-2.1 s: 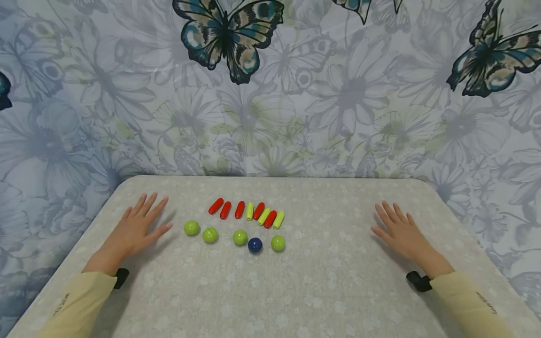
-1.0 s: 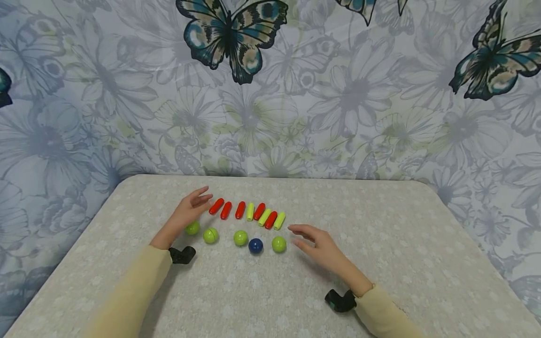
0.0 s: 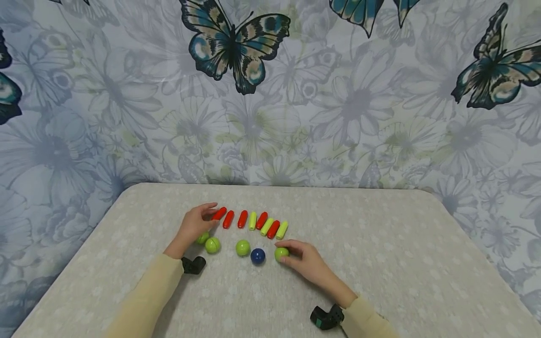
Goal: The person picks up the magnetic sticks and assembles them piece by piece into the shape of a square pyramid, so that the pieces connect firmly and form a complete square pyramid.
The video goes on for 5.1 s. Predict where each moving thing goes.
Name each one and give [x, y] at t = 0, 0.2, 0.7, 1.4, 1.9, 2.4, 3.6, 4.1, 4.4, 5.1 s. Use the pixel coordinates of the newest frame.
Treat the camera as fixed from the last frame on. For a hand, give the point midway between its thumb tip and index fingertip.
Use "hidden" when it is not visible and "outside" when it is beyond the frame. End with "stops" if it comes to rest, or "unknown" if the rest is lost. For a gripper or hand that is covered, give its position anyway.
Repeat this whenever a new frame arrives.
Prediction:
red magnetic stick: [220, 214] [220, 214] [218, 212] [219, 210] [229, 222] [269, 281] stops
green magnetic ball: [281, 254] [281, 254] [282, 254] [282, 254] [283, 253] [284, 253] [287, 277] stops
left hand: [210, 213] [210, 213] [209, 213] [211, 210] [222, 225] [262, 282] [261, 278] [258, 276] [247, 263] [241, 246]
right hand: [271, 251] [271, 251] [271, 250] [272, 250] [271, 250] [273, 250] [276, 277] stops

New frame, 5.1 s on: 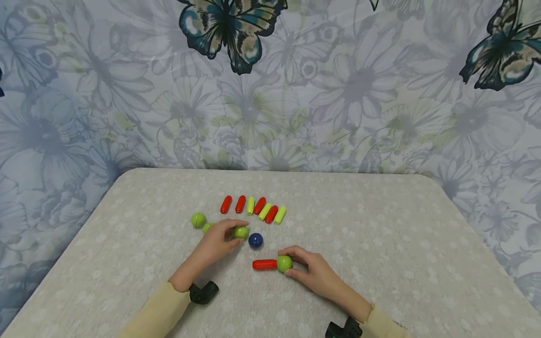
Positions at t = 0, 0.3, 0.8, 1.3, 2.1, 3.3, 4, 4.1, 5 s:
red magnetic stick: [265, 265] [265, 265] [265, 265] [266, 264] [294, 261] [273, 274] stops
green magnetic ball: [284, 263] [285, 264] [285, 264] [286, 266] [312, 273] [277, 297] stops
green magnetic ball: [241, 233] [241, 242] [242, 262] [246, 262] [276, 253] [270, 254] stops
dark blue magnetic ball: [255, 240] [255, 240] [255, 240] [255, 240] [255, 240] [255, 240] [255, 240] [256, 238] [244, 224]
left hand: [238, 232] [238, 242] [239, 262] [242, 261] [245, 259] [259, 256] [256, 255] [251, 249] [223, 200]
right hand: [275, 263] [275, 264] [275, 265] [277, 265] [303, 273] [270, 278] [263, 250] stops

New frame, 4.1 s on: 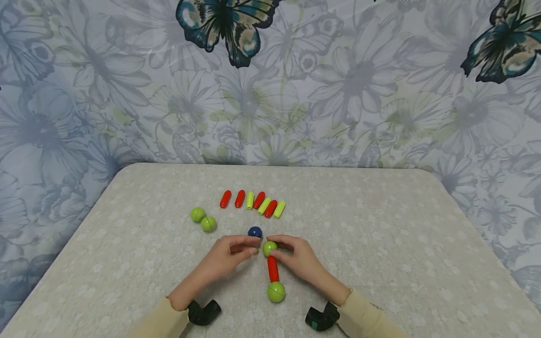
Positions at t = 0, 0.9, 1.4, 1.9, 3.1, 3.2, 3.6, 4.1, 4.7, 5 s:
red magnetic stick: [226, 199] [225, 198] [224, 196] [229, 216] [252, 250] stops
green magnetic ball: [209, 224] [209, 224] [209, 224] [209, 224] [209, 224] [209, 224] [210, 228] [227, 240] [233, 246] [233, 247]
dark blue magnetic ball: [254, 233] [243, 220] stops
left hand: [250, 244] [222, 195] [217, 198] [223, 217] [234, 239] [223, 229] [210, 228] [223, 240] [230, 245] [230, 245]

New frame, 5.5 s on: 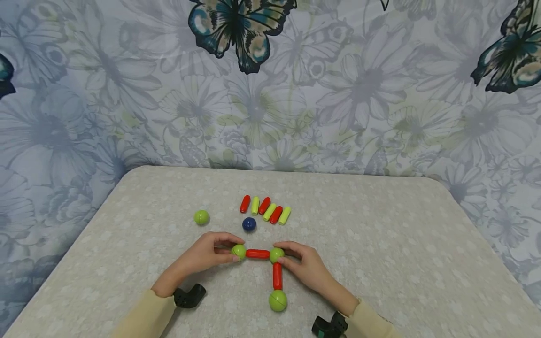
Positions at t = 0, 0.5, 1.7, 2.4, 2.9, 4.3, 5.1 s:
red magnetic stick: [277, 277] [281, 277] [279, 281] [269, 294] stops
red magnetic stick: [258, 253] [261, 255] [296, 258] [287, 269] stops
red magnetic stick: [245, 204] [245, 204] [245, 204] [245, 204] [245, 204] [233, 215] [266, 249]
green magnetic ball: [278, 300] [281, 301] [258, 283] [254, 286] [246, 296] stops
green magnetic ball: [276, 255] [280, 256] [299, 278] [290, 292] stops
green magnetic ball: [238, 253] [242, 253] [294, 240] [291, 242] [288, 241] [285, 248] [284, 248]
left hand: [235, 251] [235, 252] [255, 283] [250, 284] [231, 206] [223, 217] [254, 249]
right hand: [269, 252] [270, 254] [290, 276] [283, 239] [281, 239] [278, 244] [277, 244]

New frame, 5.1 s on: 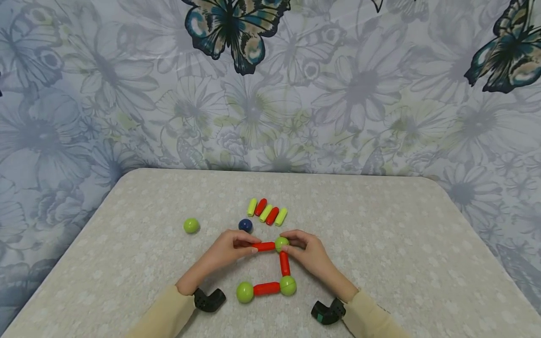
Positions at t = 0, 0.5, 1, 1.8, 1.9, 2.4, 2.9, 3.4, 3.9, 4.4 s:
green magnetic ball: [191, 226] [191, 226] [191, 226] [181, 228] [180, 228] [176, 229] [221, 246] [242, 248] stops
left hand: [252, 247] [252, 246] [250, 246] [206, 212] [197, 215] [183, 224] [223, 243] [237, 247] [239, 248] [234, 196]

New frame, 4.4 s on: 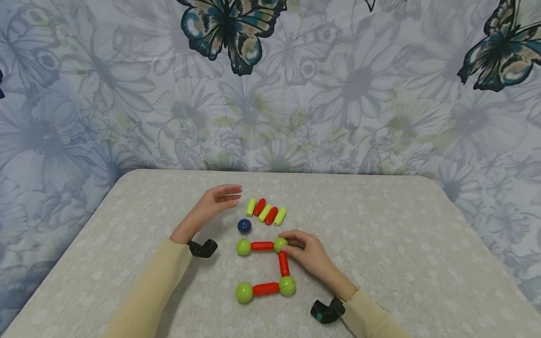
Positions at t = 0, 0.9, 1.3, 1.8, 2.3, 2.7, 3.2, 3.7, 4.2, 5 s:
yellow-green magnetic stick: [251, 207] [249, 207] [229, 209] [241, 265] [244, 266] stops
left hand: [233, 195] [244, 204] [224, 208] [235, 262] [238, 263] [234, 252] [237, 254] [237, 253] [234, 201] [254, 205]

